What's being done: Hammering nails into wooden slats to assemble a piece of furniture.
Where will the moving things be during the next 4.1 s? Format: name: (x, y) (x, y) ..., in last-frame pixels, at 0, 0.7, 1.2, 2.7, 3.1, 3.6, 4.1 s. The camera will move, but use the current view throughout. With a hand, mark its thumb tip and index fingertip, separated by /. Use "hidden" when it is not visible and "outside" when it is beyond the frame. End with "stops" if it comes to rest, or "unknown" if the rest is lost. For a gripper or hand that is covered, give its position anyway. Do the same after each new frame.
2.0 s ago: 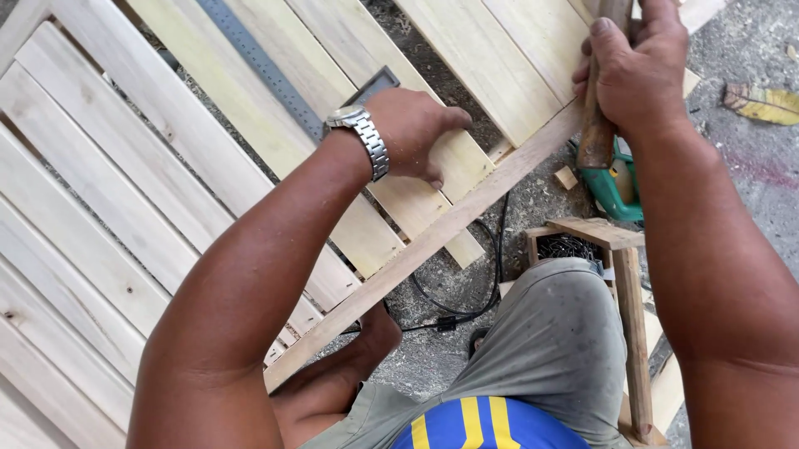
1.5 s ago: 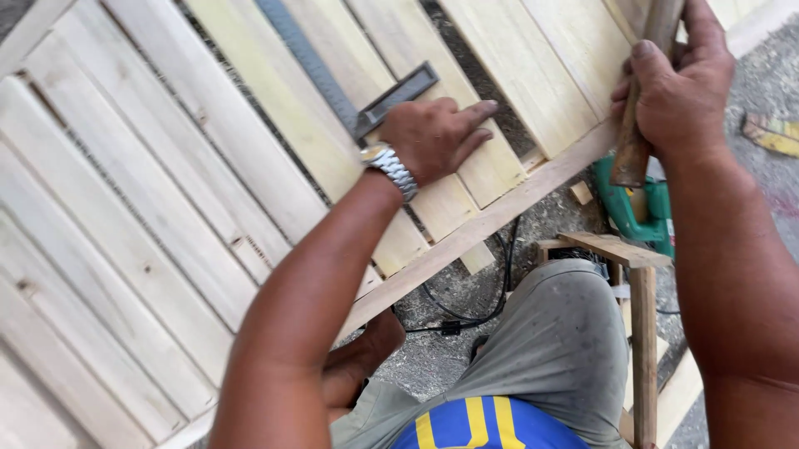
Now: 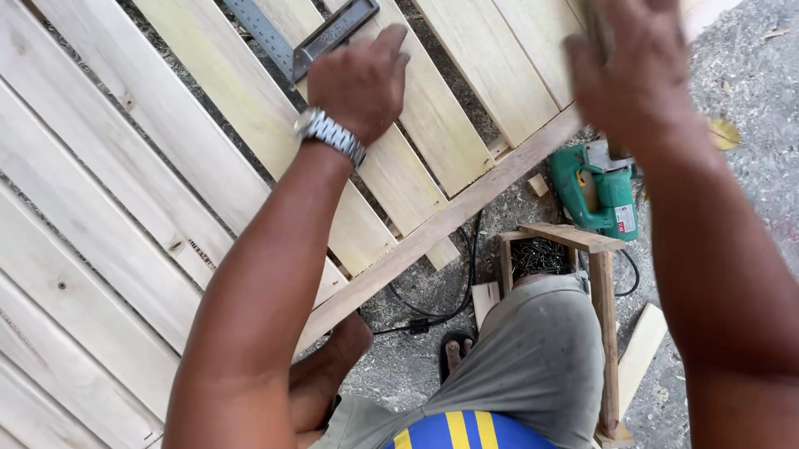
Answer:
claw hammer with wooden handle: (599, 25) (590, 60) (590, 60) (555, 189) (569, 171) (525, 203) outside
pale wooden slat: (418, 94) (373, 66) (382, 81) (354, 99) (365, 88) stops
left hand: (402, 50)/(395, 30) (392, 73)/(378, 47) (397, 78)/(376, 50) (411, 131)/(392, 87) (415, 131)/(399, 84) (414, 119)/(405, 71) (431, 109)/(439, 19)
right hand: (566, 49)/(569, 13) (418, 100)/(412, 42) (416, 99)/(407, 41) (566, 260)/(574, 208) (572, 248)/(582, 204) (548, 235)/(529, 196) outside

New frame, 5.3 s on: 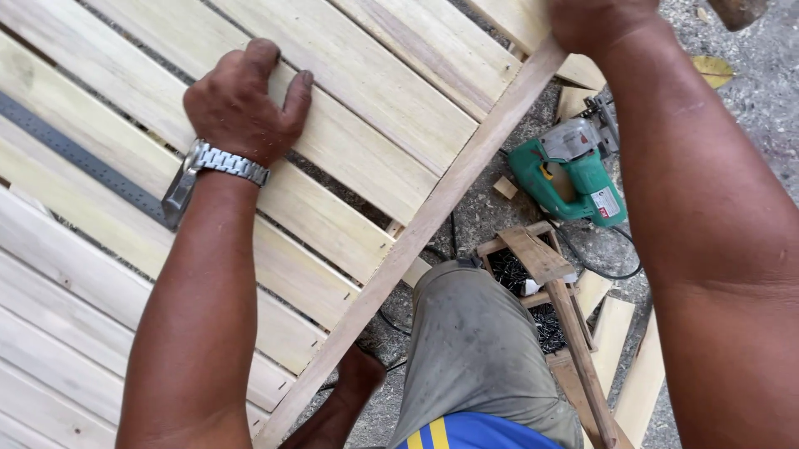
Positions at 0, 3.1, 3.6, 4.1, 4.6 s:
claw hammer with wooden handle: hidden outside outside outside (605, 294)
pale wooden slat: (256, 94) (232, 88) (255, 89) stops
pale wooden slat: (337, 72) (336, 82) (318, 65) stops
left hand: (301, 63)/(271, 64) (313, 71)/(276, 42) (308, 137)/(274, 100) outside outside/(461, 234)

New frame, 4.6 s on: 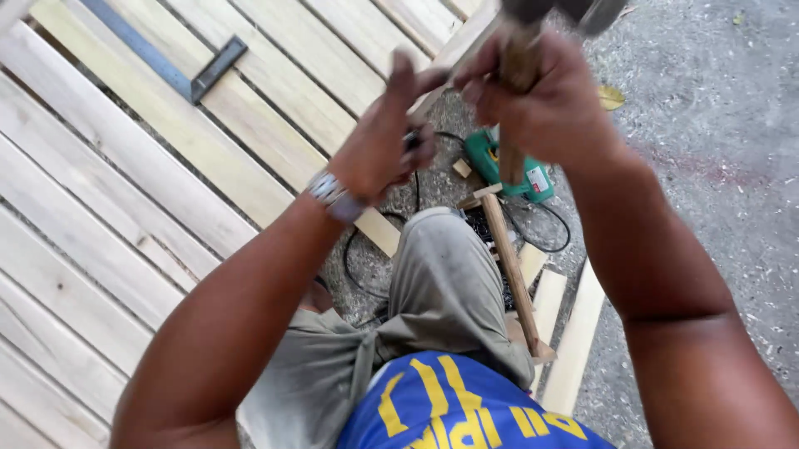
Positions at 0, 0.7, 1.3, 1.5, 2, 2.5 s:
claw hammer with wooden handle: (522, 62) outside (495, 251) (487, 249) (459, 283) (447, 228)
small nail: hidden hidden hidden (446, 233) (354, 103) (369, 119)
left hand: (378, 75)/(448, 78) outside (437, 232)/(439, 231) (420, 249)/(421, 247) (357, 110)/(360, 104) (367, 114)/(375, 110)
right hand: (473, 93)/(485, 78) outside (465, 245)/(470, 238) (452, 245)/(465, 237) (435, 307)/(435, 299) (426, 250)/(438, 253)

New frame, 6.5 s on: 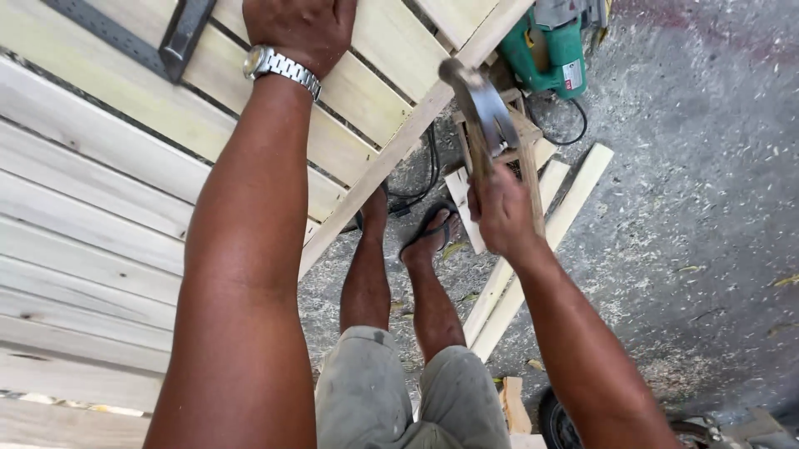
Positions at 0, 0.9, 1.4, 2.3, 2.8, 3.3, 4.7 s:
claw hammer with wooden handle: (482, 143) (548, 208) (604, 128) (562, 71) (539, 69) (588, 66) (519, 159)
right hand: (493, 173)/(470, 200) (506, 242)/(516, 228) (538, 174)/(562, 153) (562, 125)/(545, 98) (545, 107)/(525, 119) (579, 89)/(568, 73) (510, 192)/(521, 164)

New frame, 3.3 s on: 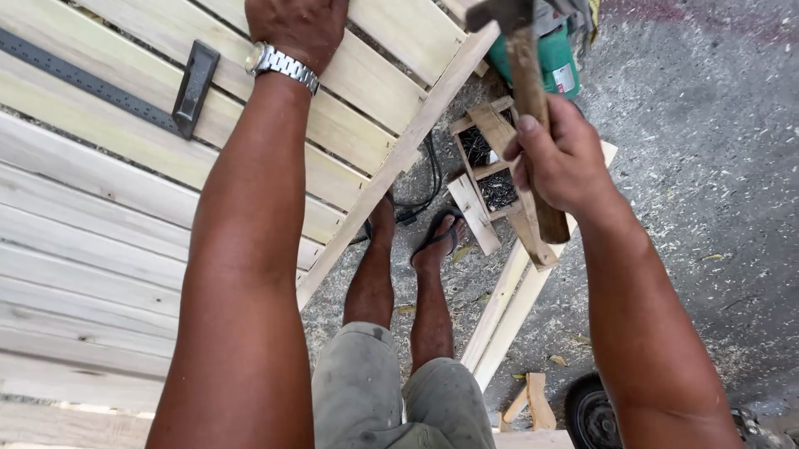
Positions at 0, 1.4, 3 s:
claw hammer with wooden handle: (529, 100) (488, 184) (511, 109)
right hand: (523, 123)/(515, 106) (483, 215)/(491, 187) (509, 126)/(502, 109)

